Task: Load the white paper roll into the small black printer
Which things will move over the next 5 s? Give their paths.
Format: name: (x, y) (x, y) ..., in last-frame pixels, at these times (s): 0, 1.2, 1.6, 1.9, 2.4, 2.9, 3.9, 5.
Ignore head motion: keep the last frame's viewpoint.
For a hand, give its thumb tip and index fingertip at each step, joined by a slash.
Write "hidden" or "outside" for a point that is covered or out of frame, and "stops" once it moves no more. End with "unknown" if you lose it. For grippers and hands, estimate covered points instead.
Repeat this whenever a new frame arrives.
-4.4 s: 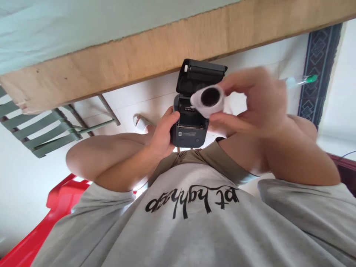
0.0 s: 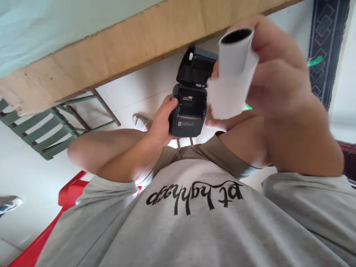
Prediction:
small black printer: (190, 108) (180, 112) (182, 111) (183, 110) (188, 108) (190, 109) (188, 109) (192, 108)
white paper roll with narrow core: hidden hidden hidden hidden (202, 96) (196, 94) (188, 100) (192, 124)
left hand: (176, 94)/(180, 101) (168, 99)/(174, 107) (169, 98)/(174, 105) (170, 96)/(178, 105) (177, 96)/(181, 101) (180, 94)/(183, 101) (178, 94)/(178, 103) (193, 108)/(185, 96)

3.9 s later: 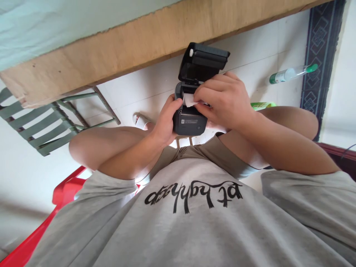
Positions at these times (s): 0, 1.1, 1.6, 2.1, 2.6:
white paper roll with narrow core: (191, 99) (194, 123) (189, 122) (192, 118) (198, 106)
left hand: (182, 93)/(181, 102) (197, 106)/(188, 96) (191, 102)/(183, 93) (176, 85)/(184, 95) (184, 88)/(187, 98)
right hand: (194, 98)/(198, 102) (197, 107)/(194, 80) (187, 112)/(183, 78) (194, 111)/(185, 82) (211, 91)/(205, 78)

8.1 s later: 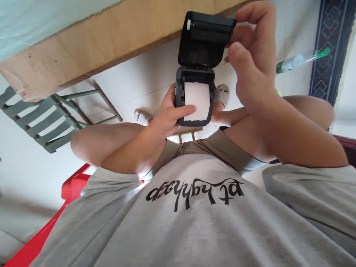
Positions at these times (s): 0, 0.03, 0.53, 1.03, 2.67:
small black printer: (195, 93) (195, 93) (182, 87) (176, 84) (185, 93)
white paper roll with wide core: (197, 99) (197, 100) (184, 108) (179, 104) (182, 115)
left hand: (197, 107)/(187, 85) (198, 107)/(187, 85) (179, 84)/(177, 78) (169, 77)/(172, 78) (167, 80)/(174, 87)
right hand: (230, 50)/(230, 25) (233, 48)/(231, 25) (182, 89)/(181, 57) (175, 85)/(177, 57) (187, 113)/(175, 68)

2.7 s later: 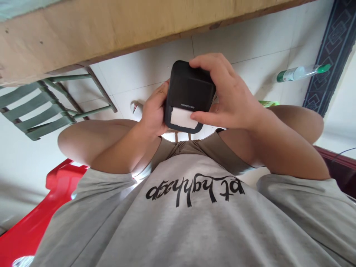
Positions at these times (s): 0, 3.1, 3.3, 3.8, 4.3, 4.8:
small black printer: (189, 96) (186, 101) (189, 100) (194, 100) stops
white paper roll with narrow core: hidden (198, 103) (202, 89) (196, 92) stops
left hand: (171, 79)/(178, 87) (172, 87)/(176, 98) (178, 86)/(183, 93) (184, 84)/(185, 94) (187, 86)/(192, 91) (188, 86)/(190, 92)
right hand: (190, 118)/(183, 69) (199, 101)/(181, 87) (207, 97)/(188, 78) (203, 88)/(203, 98) (201, 99)/(201, 87) (199, 101)/(205, 91)

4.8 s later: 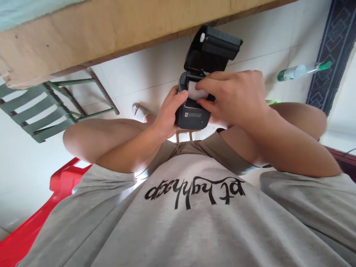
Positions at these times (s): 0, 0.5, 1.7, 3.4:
white paper roll with narrow core: (197, 90) (198, 96) (202, 104) (192, 110)
left hand: (187, 84)/(189, 91) (190, 87)/(191, 94) (206, 114)/(194, 88) (178, 75)/(187, 84)
right hand: (199, 100)/(204, 90) (202, 99)/(200, 91) (232, 72)/(224, 36) (201, 107)/(191, 69)

